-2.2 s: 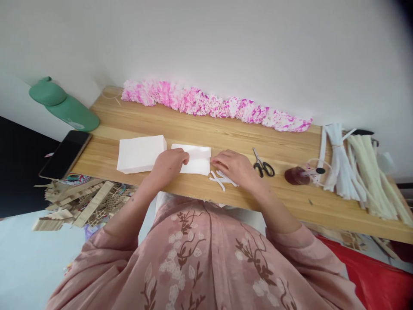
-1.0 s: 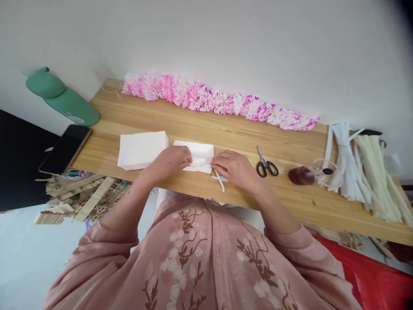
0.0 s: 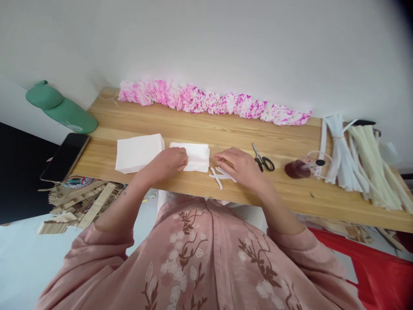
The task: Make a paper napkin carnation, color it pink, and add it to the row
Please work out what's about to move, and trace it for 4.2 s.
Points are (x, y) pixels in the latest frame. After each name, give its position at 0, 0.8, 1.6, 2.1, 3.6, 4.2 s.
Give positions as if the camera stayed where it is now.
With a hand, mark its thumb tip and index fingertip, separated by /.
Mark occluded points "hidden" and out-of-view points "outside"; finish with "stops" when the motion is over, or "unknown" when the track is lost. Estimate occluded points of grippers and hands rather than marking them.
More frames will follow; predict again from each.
left hand: (182, 162)/(180, 169) (182, 161)/(183, 163) (187, 160)/(185, 162) (184, 155)/(186, 156) (184, 161)/(181, 169) (186, 163)/(182, 169)
right hand: (217, 162)/(213, 160) (191, 167)/(196, 164) (208, 157)/(208, 159) (210, 164)/(210, 166) (207, 164)/(209, 166) (206, 167)/(209, 170)

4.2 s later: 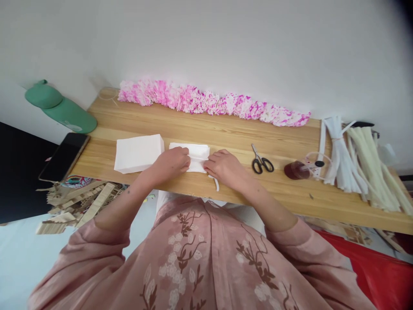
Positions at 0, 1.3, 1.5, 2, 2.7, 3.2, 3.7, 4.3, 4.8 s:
white paper napkin sheets: (193, 155) (192, 155) (192, 155) (193, 154) (180, 126) (211, 117) (251, 129) (243, 136) (243, 134)
left hand: (186, 163)/(182, 170) (184, 161)/(184, 164) (184, 161)/(184, 164) (192, 164)/(189, 162) (172, 130)/(170, 130) (201, 108)/(195, 115) (242, 133)/(233, 109) (241, 137)/(233, 121) (239, 131)/(234, 131)
right hand: (206, 168)/(209, 170) (199, 177)/(197, 176) (200, 175)/(198, 171) (201, 174)/(197, 165) (198, 174)/(202, 176) (244, 142)/(225, 126) (248, 137)/(245, 132) (245, 137)/(248, 124) (252, 133)/(256, 118)

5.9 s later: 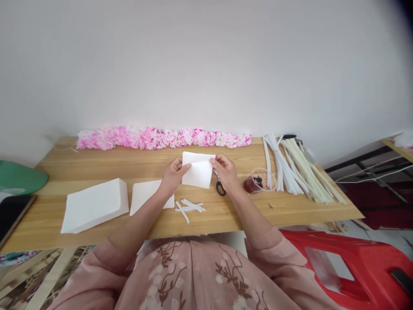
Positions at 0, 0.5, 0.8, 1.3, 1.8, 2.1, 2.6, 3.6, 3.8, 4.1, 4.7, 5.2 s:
white paper napkin sheets: (197, 170) (193, 165) (201, 161) (193, 165) (197, 171) (198, 170) (195, 165) (193, 164) (192, 164) (191, 164) stops
left hand: (192, 164)/(188, 163) (188, 161)/(185, 159) (190, 163)/(185, 155) (185, 160)/(187, 159) (194, 166)/(193, 162) (187, 161)/(193, 163) (189, 163)/(190, 159) (187, 163)/(187, 159) (186, 162)/(185, 161) (185, 161)/(184, 159) (182, 159)/(180, 157) (181, 158)/(180, 154)
right hand: (211, 160)/(211, 161) (202, 166)/(203, 161) (208, 163)/(207, 158) (209, 163)/(212, 150) (207, 163)/(207, 163) (210, 161)/(207, 163) (208, 162)/(205, 157) (203, 176)/(197, 153) (203, 173)/(200, 151) (203, 172)/(201, 153) (203, 168)/(205, 157) (203, 168)/(203, 165)

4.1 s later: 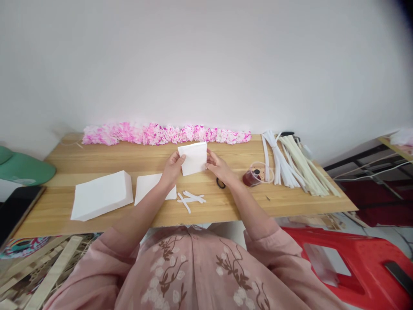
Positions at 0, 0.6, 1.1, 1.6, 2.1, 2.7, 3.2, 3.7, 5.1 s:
left hand: (187, 155)/(186, 154) (184, 152)/(182, 151) (183, 152)/(182, 149) (186, 153)/(184, 150) (187, 154)/(186, 151) (197, 163)/(192, 157) (192, 158)/(188, 158) (190, 155)/(187, 154) (196, 160)/(191, 154)
right hand: (204, 166)/(202, 148) (204, 162)/(206, 152) (204, 161)/(204, 159) (204, 161)/(206, 162) (203, 160)/(206, 154) (197, 160)/(201, 140) (201, 160)/(207, 138) (208, 157)/(208, 146) (204, 160)/(203, 156)

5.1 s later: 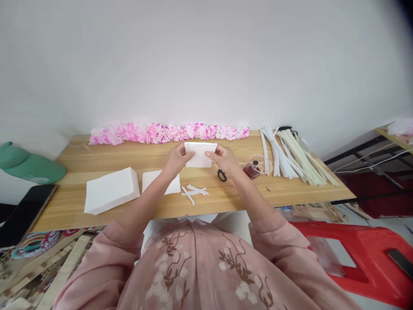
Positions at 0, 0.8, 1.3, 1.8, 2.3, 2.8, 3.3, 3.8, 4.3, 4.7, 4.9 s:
left hand: (198, 154)/(193, 149) (197, 151)/(192, 146) (198, 144)/(195, 143) (186, 156)/(184, 142) (187, 152)/(185, 151) (191, 154)/(187, 152) (186, 151)/(184, 153) (187, 152)/(184, 153) (189, 154)/(186, 153) stops
right hand: (205, 154)/(204, 151) (210, 151)/(210, 142) (208, 157)/(206, 144) (206, 156)/(199, 144) (207, 154)/(203, 147) (204, 155)/(203, 145) stops

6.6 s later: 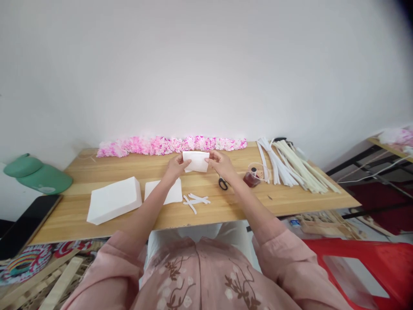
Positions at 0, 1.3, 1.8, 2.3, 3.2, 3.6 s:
white paper napkin sheets: (196, 161) (198, 176) (201, 184) (194, 181) (196, 180) (196, 166)
left hand: (194, 160)/(191, 157) (200, 169)/(206, 166) (198, 174)/(206, 165) (192, 168)/(202, 171) (196, 170)/(201, 170) (191, 158)/(193, 159)
right hand: (206, 159)/(205, 156) (202, 167)/(197, 165) (205, 170)/(201, 172) (201, 170)/(194, 171) (198, 167)/(194, 168) (204, 166)/(206, 147)

